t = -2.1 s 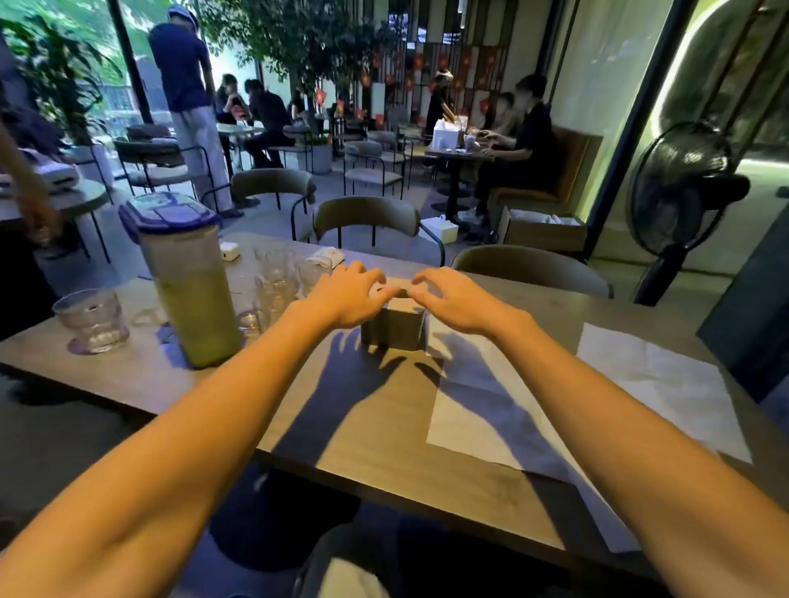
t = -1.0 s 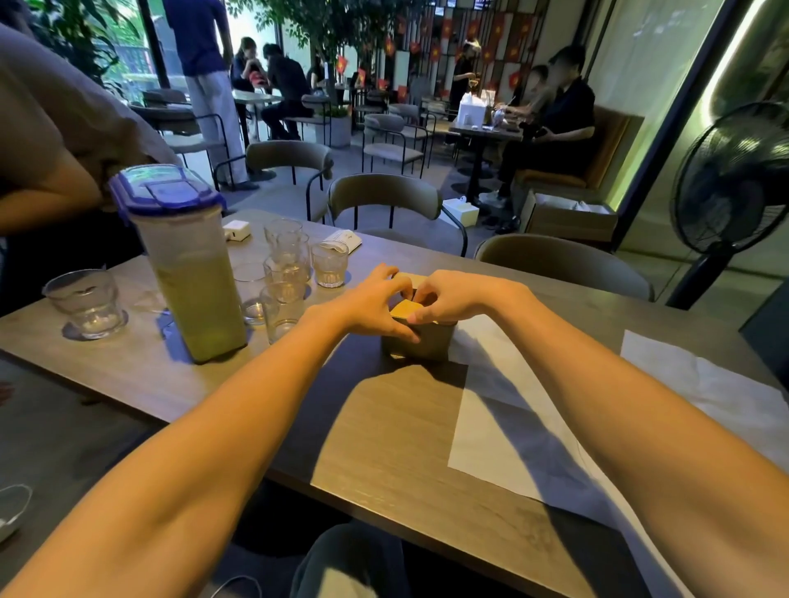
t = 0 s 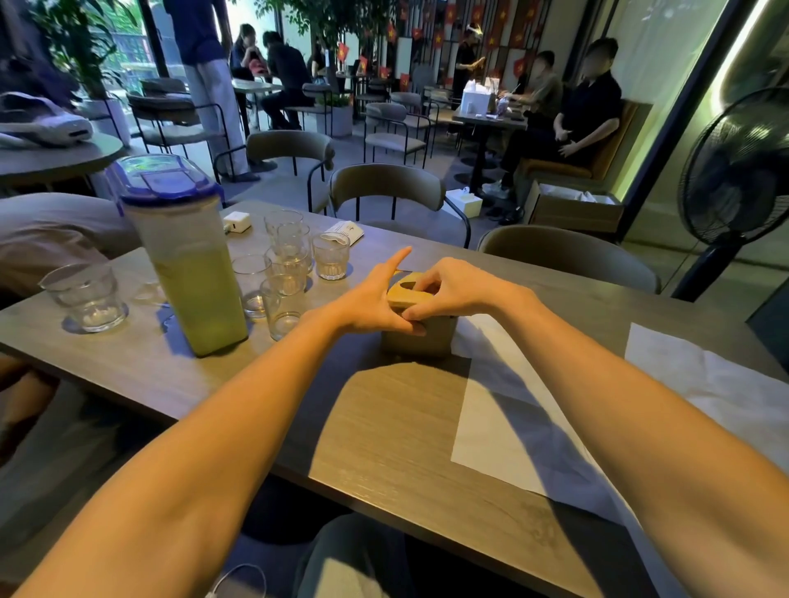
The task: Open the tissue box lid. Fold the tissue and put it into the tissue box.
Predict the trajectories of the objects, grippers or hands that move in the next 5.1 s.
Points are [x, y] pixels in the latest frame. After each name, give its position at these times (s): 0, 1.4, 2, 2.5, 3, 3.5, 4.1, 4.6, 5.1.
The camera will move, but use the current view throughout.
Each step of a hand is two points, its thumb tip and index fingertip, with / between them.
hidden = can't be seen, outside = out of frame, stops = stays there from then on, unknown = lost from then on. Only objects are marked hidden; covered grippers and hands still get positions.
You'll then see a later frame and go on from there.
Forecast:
wooden tissue box lid with oval hole: [413, 290] [333, 379] [333, 380] [351, 379] stops
white paper tissue: [660, 512] [660, 512] [660, 512] [660, 512] [660, 512] [660, 512] [660, 512] outside [765, 507]
left hand: [420, 330]/[407, 247] [338, 341]/[335, 339] [354, 353]/[342, 329] [388, 324]/[365, 296] [377, 297]/[358, 272] [539, 334]/[538, 324] [602, 411]/[578, 390] [589, 359]/[580, 361] [580, 342]/[578, 337]
right hand: [407, 308]/[414, 306] [362, 364]/[369, 350] [374, 366]/[377, 359] [423, 334]/[436, 342] [417, 326]/[419, 327] [571, 350]/[566, 349] [661, 422]/[663, 390] [659, 399]/[666, 374] [666, 406]/[670, 366]

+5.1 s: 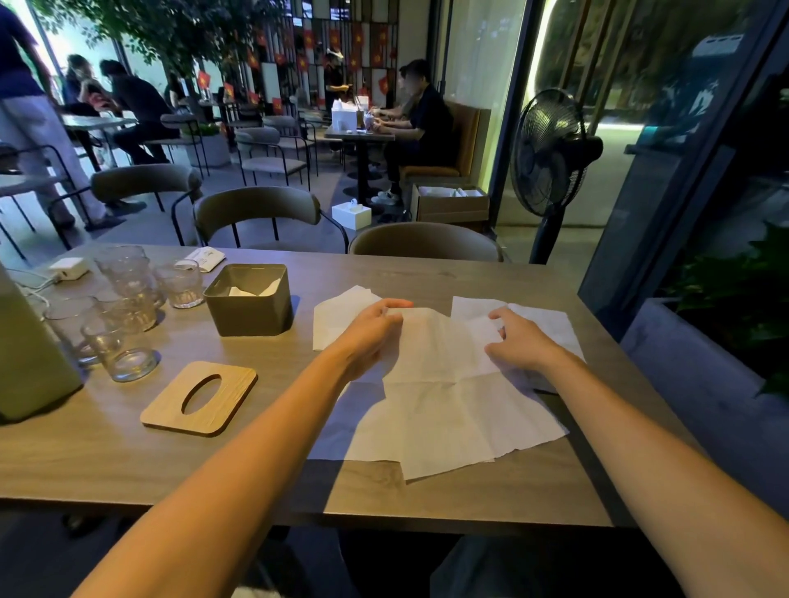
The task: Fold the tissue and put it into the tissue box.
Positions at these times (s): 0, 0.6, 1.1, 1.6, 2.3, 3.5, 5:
white paper tissue: [459, 385] [415, 349] [414, 367] [409, 385] [414, 382] [425, 331] [404, 353]
left hand: [410, 310]/[412, 307] [358, 271]/[370, 282] [364, 336]/[351, 309] [367, 368]/[367, 320] [369, 322]/[371, 322] [396, 309]/[400, 297] [341, 301]/[364, 315]
right hand: [492, 347]/[493, 314] [474, 314]/[469, 299] [484, 332]/[487, 317] [460, 356]/[463, 341] [428, 353]/[430, 351] [437, 282]/[433, 284] [405, 316]/[402, 303]

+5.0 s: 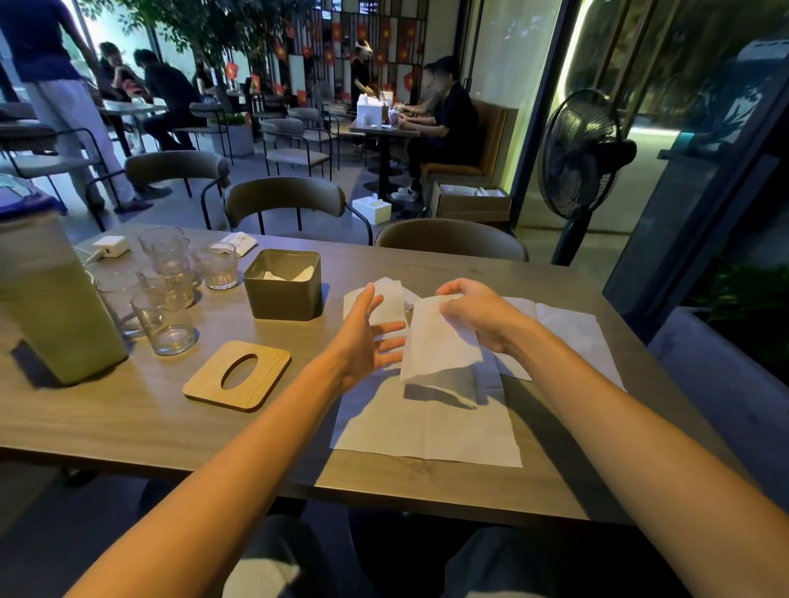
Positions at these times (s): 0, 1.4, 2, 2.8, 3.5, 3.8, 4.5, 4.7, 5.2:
white paper tissue: [440, 343] [436, 377] [369, 316] [281, 259] [291, 269] stops
left hand: [378, 289]/[397, 304] [421, 351]/[407, 338] [351, 277]/[354, 278] [258, 239]/[250, 229] [276, 262]/[283, 259] [272, 280]/[272, 281] [270, 281]/[271, 281] [270, 257]/[276, 254] [363, 259]/[369, 259]
right hand: [438, 307]/[436, 295] [449, 363]/[449, 346] [409, 291]/[408, 292] [321, 244]/[315, 249] [312, 255]/[316, 261] [314, 260]/[316, 255] [313, 276]/[321, 279] [312, 263]/[317, 270] [403, 288]/[400, 288]

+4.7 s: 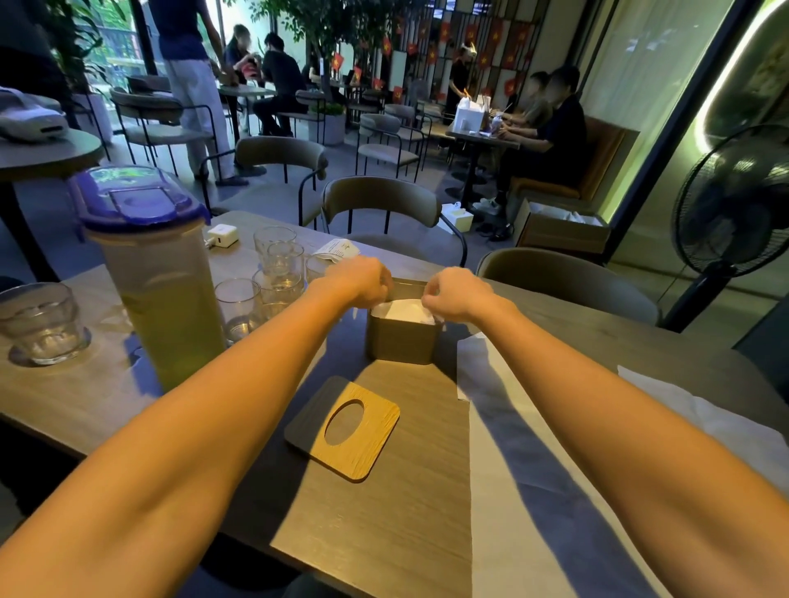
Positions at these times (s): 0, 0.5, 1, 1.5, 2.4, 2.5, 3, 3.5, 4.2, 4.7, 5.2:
white paper tissue: [542, 481] [542, 481] [542, 481] [535, 476] [563, 484] [568, 484] [559, 474] [551, 479] [583, 435] [580, 444] [561, 489]
left hand: [386, 284]/[390, 280] [515, 321]/[518, 319] [530, 431]/[514, 394] [522, 433]/[505, 409] [535, 434]/[511, 379] [541, 451]/[517, 382] [519, 454]/[529, 434] [500, 433]/[505, 421] [536, 393]/[531, 388] [533, 391]/[524, 390] [572, 480]/[571, 445]
right hand: [430, 298]/[432, 306] [550, 360]/[540, 356] [592, 453]/[596, 434] [587, 459]/[592, 439] [639, 459]/[641, 417] [646, 456]/[652, 415] [666, 506]/[658, 455] [680, 507]/[671, 480] [727, 452]/[722, 456] [717, 456]/[710, 443] [676, 490]/[665, 480]

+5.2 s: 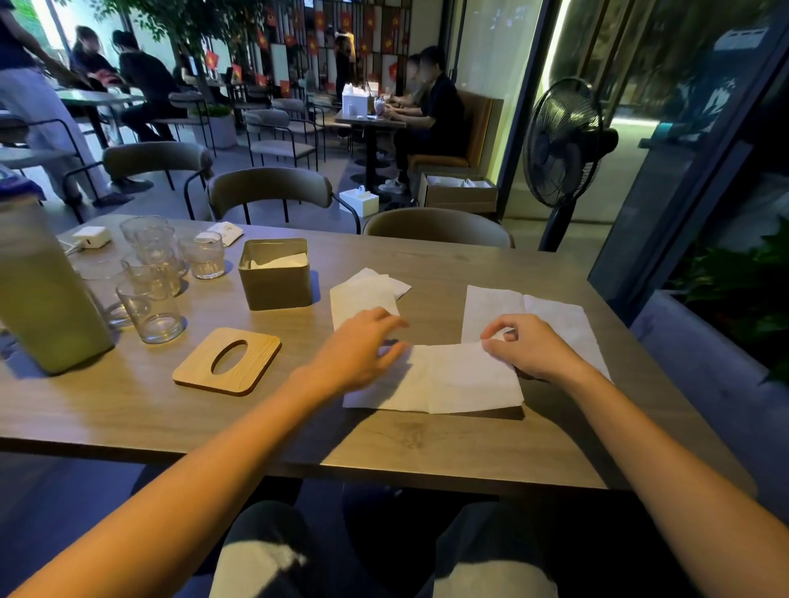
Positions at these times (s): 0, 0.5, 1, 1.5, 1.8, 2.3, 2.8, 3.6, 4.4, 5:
white paper tissue: [432, 376] [441, 370] [398, 371] [396, 374] [393, 367] [396, 365] [387, 362] [306, 292] [281, 252] [283, 262]
left hand: [411, 349]/[412, 328] [407, 356]/[410, 335] [363, 342]/[368, 325] [383, 376]/[388, 341] [383, 374]/[382, 340] [379, 358]/[373, 330] [373, 360]/[361, 326] [285, 277]/[287, 274] [271, 246]/[255, 223] [264, 266]/[258, 253]
right hand: [484, 339]/[480, 335] [480, 317]/[476, 313] [392, 309]/[394, 311] [394, 349]/[392, 343] [404, 367]/[399, 347] [422, 350]/[419, 337] [405, 351]/[407, 321] [340, 296]/[337, 300] [304, 249]/[311, 257] [312, 262]/[309, 259]

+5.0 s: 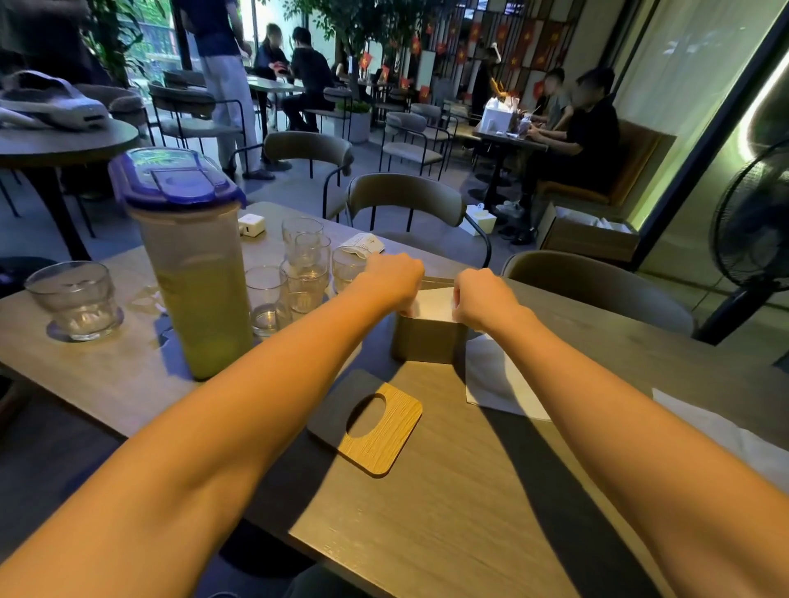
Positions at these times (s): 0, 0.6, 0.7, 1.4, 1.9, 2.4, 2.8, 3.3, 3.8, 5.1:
small folded white tissue: [503, 379] [503, 379] [503, 379] [503, 379] [503, 379] [513, 370] [542, 379] [579, 406] [589, 405] [613, 358]
left hand: [412, 304]/[408, 286] [408, 311]/[406, 308] [408, 312]/[406, 309] [430, 309]/[428, 295] [532, 366]/[538, 352] [527, 407]/[523, 395] [543, 401]/[546, 396] [612, 393]/[619, 402] [630, 387]/[624, 399] [599, 296]/[621, 290]
right hand: [462, 310]/[459, 304] [456, 315]/[455, 317] [458, 312]/[454, 313] [466, 307]/[458, 299] [550, 371]/[538, 362] [540, 414]/[534, 415] [577, 410]/[572, 405] [634, 402]/[630, 380] [644, 387]/[647, 355] [741, 353]/[708, 339]

